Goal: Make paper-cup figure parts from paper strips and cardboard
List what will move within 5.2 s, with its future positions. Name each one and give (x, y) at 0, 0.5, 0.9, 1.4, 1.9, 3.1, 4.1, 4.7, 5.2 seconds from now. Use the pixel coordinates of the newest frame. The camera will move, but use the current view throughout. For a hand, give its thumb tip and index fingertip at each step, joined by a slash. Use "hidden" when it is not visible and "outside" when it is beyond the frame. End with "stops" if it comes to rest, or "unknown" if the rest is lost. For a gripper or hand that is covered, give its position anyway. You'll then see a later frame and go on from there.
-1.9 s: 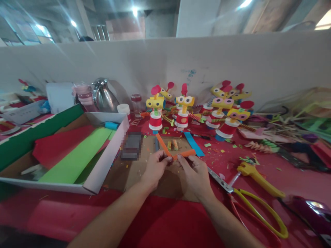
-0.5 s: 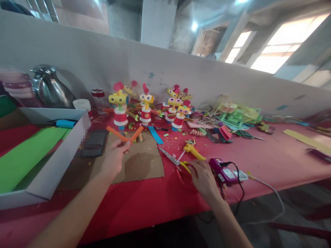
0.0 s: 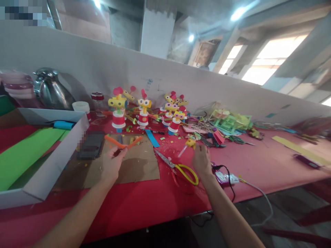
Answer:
orange folded paper strips: (125, 146) (125, 148) (126, 150) (130, 146) (131, 148) (132, 148) (134, 148) (132, 148) (131, 151)
yellow hot glue gun: (192, 144) (193, 147) (194, 151) stops
left hand: (128, 148)/(127, 146) (130, 151)/(127, 150) (131, 152)/(129, 151) (134, 149)/(131, 148) (133, 150)/(131, 149) (134, 152)/(131, 149) (133, 150)/(130, 149) (133, 151)/(130, 150) (135, 153)/(131, 152)
right hand: (197, 153)/(194, 144) (191, 144)/(193, 143) (141, 156)/(141, 151) (132, 150)/(129, 149) (133, 150)/(132, 150) (135, 150)/(134, 150) (134, 151)/(132, 149) (134, 149)/(133, 152) (144, 143)/(143, 146)

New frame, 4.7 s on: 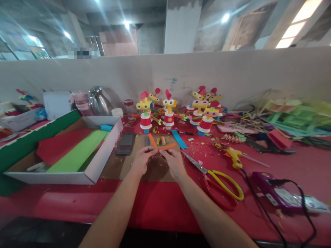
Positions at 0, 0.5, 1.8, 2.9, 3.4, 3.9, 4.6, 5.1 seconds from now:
right hand: (160, 149)/(159, 152) (170, 144)/(169, 147) (159, 150)/(158, 151) (160, 150)/(158, 151) (158, 152)/(157, 150) (159, 152)/(158, 149) (160, 150)/(159, 151) (159, 152)/(159, 149)

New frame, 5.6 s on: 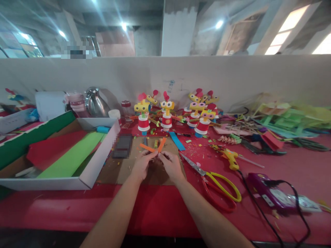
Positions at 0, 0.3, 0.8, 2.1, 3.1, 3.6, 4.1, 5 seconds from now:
right hand: (158, 153)/(157, 159) (158, 153)/(157, 159) (156, 155)/(154, 150) (159, 153)/(159, 155) (160, 151)/(158, 152) (159, 152)/(159, 152) (158, 155)/(157, 151) (158, 153)/(158, 156)

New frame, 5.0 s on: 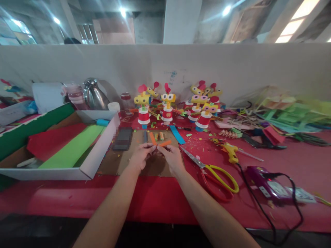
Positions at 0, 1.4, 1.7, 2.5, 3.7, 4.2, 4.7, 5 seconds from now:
left hand: (159, 147)/(156, 146) (159, 143)/(157, 147) (160, 143)/(157, 151) (163, 146)/(162, 153) (157, 143)/(158, 145) (159, 144)/(161, 147) (160, 145)/(159, 146) (159, 146)/(157, 146)
right hand: (158, 146)/(158, 149) (160, 144)/(159, 151) (161, 143)/(162, 151) (162, 142)/(166, 150) (164, 141)/(160, 142) (163, 141)/(162, 142) (162, 143)/(162, 146) (160, 144)/(160, 145)

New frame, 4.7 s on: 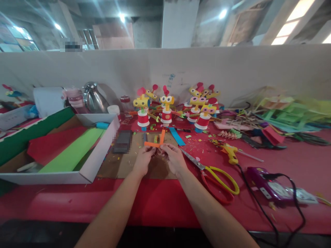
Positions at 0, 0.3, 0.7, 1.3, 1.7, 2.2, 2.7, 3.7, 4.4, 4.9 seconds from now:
right hand: (161, 145)/(161, 148) (160, 146)/(160, 147) (158, 148)/(158, 148) (158, 148)/(156, 147) (158, 149)/(161, 145) (158, 150)/(161, 146) (155, 149)/(155, 148) (159, 147)/(160, 147) stops

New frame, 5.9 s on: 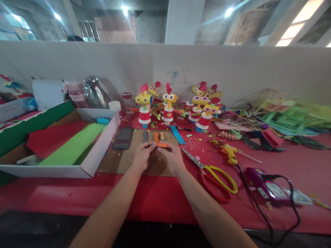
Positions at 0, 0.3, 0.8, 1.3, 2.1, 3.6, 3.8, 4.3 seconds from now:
left hand: (159, 144)/(157, 145) (159, 143)/(157, 145) (160, 145)/(158, 146) (160, 145)/(159, 147) (160, 144)/(159, 146) (159, 145)/(156, 143) (157, 145)/(154, 142) (157, 144)/(151, 141)
right hand: (158, 147)/(158, 142) (159, 145)/(159, 143) (161, 146)/(160, 148) (161, 145)/(163, 142) (159, 146)/(160, 150) (157, 148)/(157, 147) (157, 147)/(156, 146) (155, 147)/(155, 144)

